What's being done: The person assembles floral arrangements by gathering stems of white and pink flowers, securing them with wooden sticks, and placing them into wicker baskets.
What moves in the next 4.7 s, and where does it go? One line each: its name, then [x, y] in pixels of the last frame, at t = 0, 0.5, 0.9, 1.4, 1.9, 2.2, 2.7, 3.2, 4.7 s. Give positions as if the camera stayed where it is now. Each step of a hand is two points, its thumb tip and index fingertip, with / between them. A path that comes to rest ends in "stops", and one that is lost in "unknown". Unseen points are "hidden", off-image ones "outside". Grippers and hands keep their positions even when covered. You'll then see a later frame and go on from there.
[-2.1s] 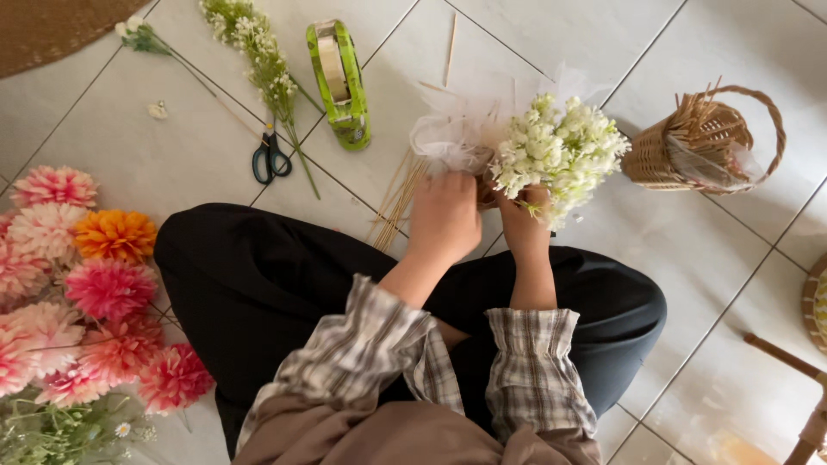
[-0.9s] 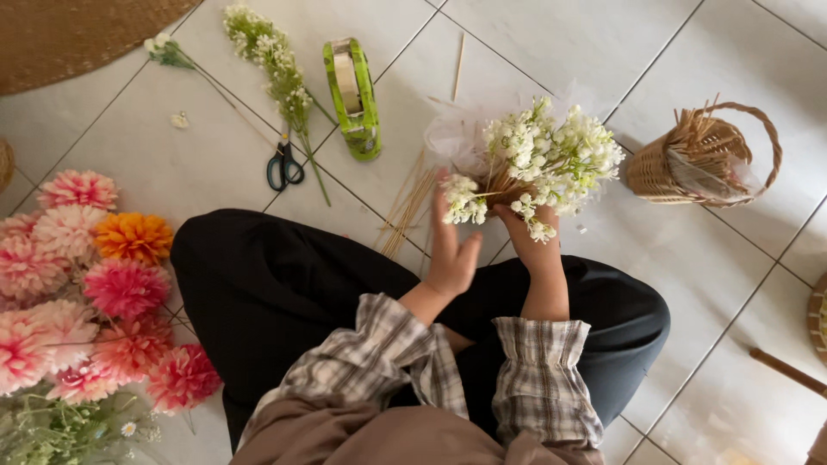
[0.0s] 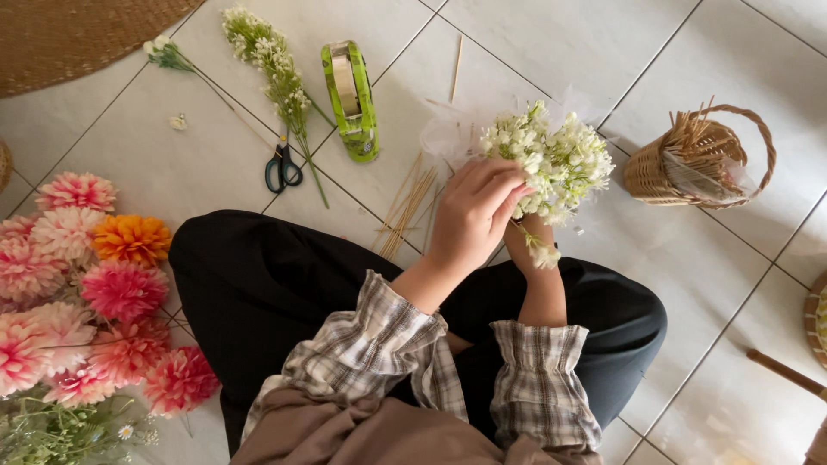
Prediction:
wicker basket of white flowers with tulle: [532, 165] [539, 177] [527, 176] [528, 167] [542, 172] [542, 170] [528, 171] [547, 182] [534, 175]
left hand: [525, 186]/[528, 183] [503, 208]/[509, 199] [461, 202]/[485, 159] [494, 242]/[497, 183] [487, 235]/[512, 189] [468, 228]/[483, 196] [463, 235]/[482, 209] [467, 239]/[483, 213] [464, 233]/[485, 206]
right hand: [533, 218]/[538, 217] [505, 226]/[517, 198] [490, 213]/[507, 195] [484, 216]/[508, 201] [499, 209]/[534, 211] [490, 194]/[527, 211] [482, 197]/[517, 183] [508, 178]/[537, 182] [533, 206]/[551, 193]

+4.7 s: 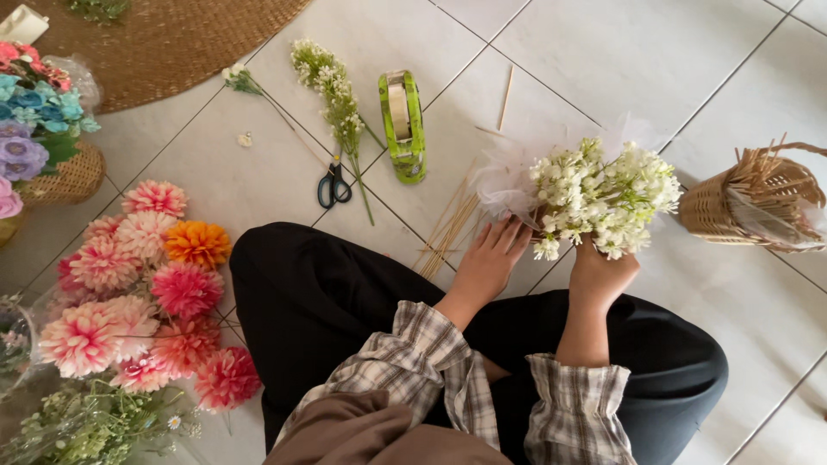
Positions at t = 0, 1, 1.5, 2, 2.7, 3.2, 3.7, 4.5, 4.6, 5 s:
wicker basket of white flowers with tulle: [584, 200] [575, 197] [584, 193] [595, 200] [618, 191] [601, 188] [609, 190] [591, 197] stops
left hand: [508, 254]/[532, 229] [505, 257]/[533, 227] [515, 250]/[534, 227] [532, 253]/[544, 240] [528, 224]/[535, 204] [525, 222]/[534, 191] [521, 220]/[532, 199] [513, 220]/[528, 212] [518, 216]/[534, 205] [528, 213]/[534, 185]
right hand: [582, 231]/[602, 220] [598, 204]/[650, 154] [640, 262]/[665, 249] [551, 214]/[568, 219] [558, 202]/[582, 200] [542, 206]/[594, 203] [532, 216]/[601, 226] [529, 227]/[567, 214] [531, 229]/[561, 215] [528, 219]/[545, 204]

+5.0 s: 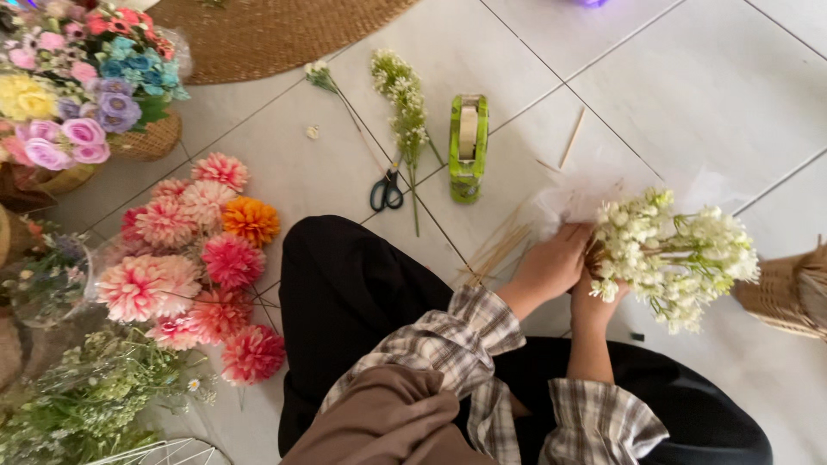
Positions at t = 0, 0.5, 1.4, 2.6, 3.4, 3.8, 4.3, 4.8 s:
wicker basket of white flowers with tulle: [649, 252] [654, 248] [650, 244] [667, 236] [752, 237] [819, 224] [808, 194] [804, 190]
left hand: [583, 253]/[594, 227] [602, 233]/[599, 225] [469, 234]/[464, 222] [437, 219]/[415, 207] [447, 221]/[419, 203] [449, 224]/[422, 200] stops
right hand: [578, 259]/[598, 248] [582, 259]/[608, 258] [574, 259]/[634, 278] [585, 259]/[601, 261] [646, 242]/[653, 241] [706, 233]/[740, 241] [706, 220]/[749, 240] [710, 207]/[736, 239]

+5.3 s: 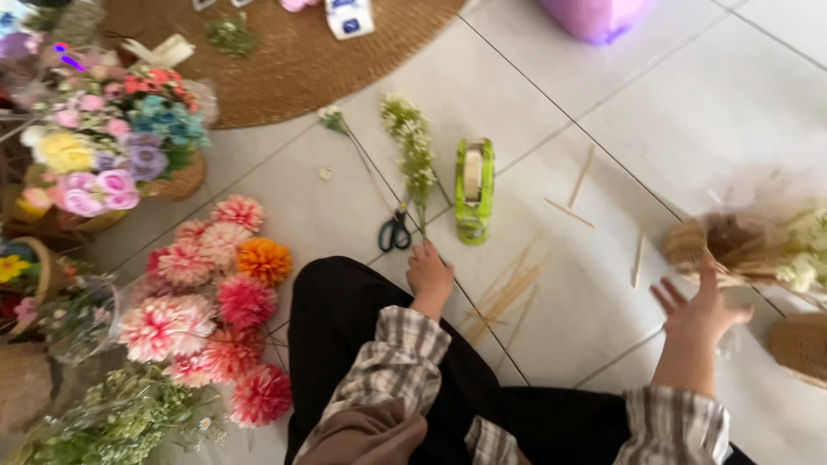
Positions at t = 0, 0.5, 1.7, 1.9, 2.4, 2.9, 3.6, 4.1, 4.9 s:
left hand: [451, 265]/[426, 241] [479, 298]/[469, 290] outside/[582, 458] [519, 464]/[541, 432] [512, 431]/[500, 421] [514, 432]/[501, 423] [467, 279]/[465, 267] [487, 320]/[481, 309] [468, 293]/[465, 298]
right hand: [704, 260]/[750, 311] [447, 361]/[429, 332] unknown

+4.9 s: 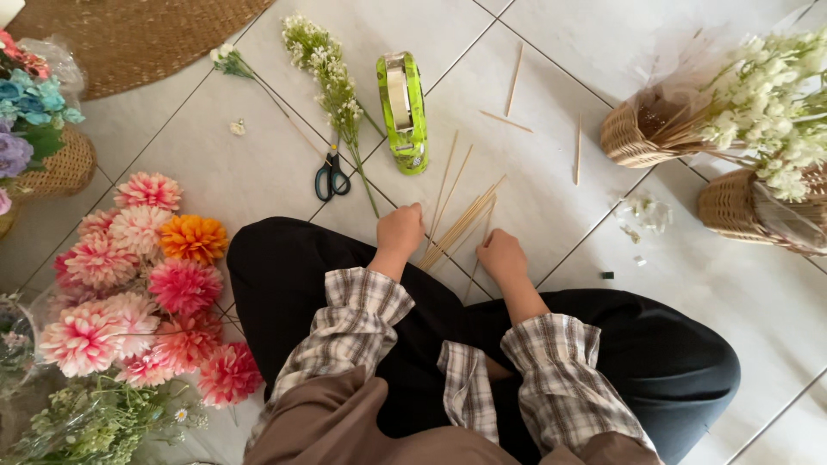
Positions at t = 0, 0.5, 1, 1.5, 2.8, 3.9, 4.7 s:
long green stem with small white flowers: [335, 90] [334, 90] [503, 110] [546, 173] [535, 181] [536, 181] [533, 191]
small white blossom sprig: hidden hidden hidden hidden [517, 207] [490, 206] [393, 173]
left hand: [417, 221]/[415, 226] [377, 185]/[371, 184] [454, 236]/[449, 232] [525, 245]/[516, 227] [522, 245]/[514, 234] [508, 235]/[501, 225] [437, 183]/[430, 181]
right hand: [481, 250]/[487, 248] [478, 231]/[490, 231] [485, 219]/[480, 200] [519, 267]/[503, 264] [526, 260]/[498, 262] [515, 258]/[502, 256] [511, 260]/[502, 261]

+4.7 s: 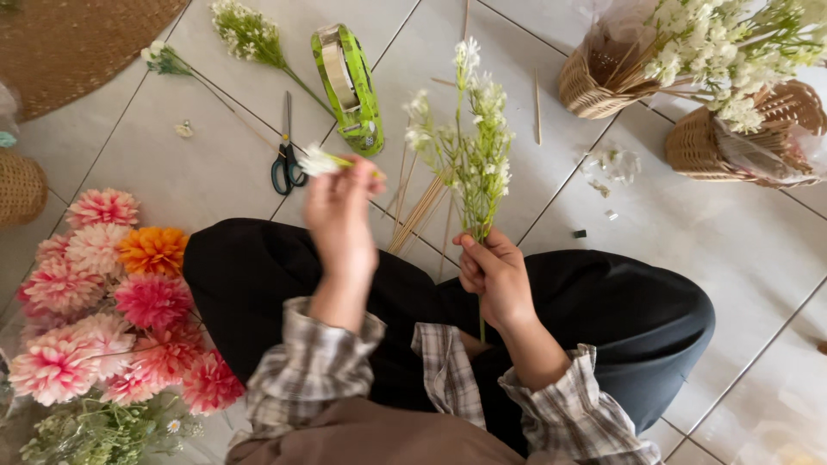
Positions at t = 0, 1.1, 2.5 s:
left hand: [372, 167]/[366, 165] [455, 180]/[454, 173] [440, 199]/[438, 203]

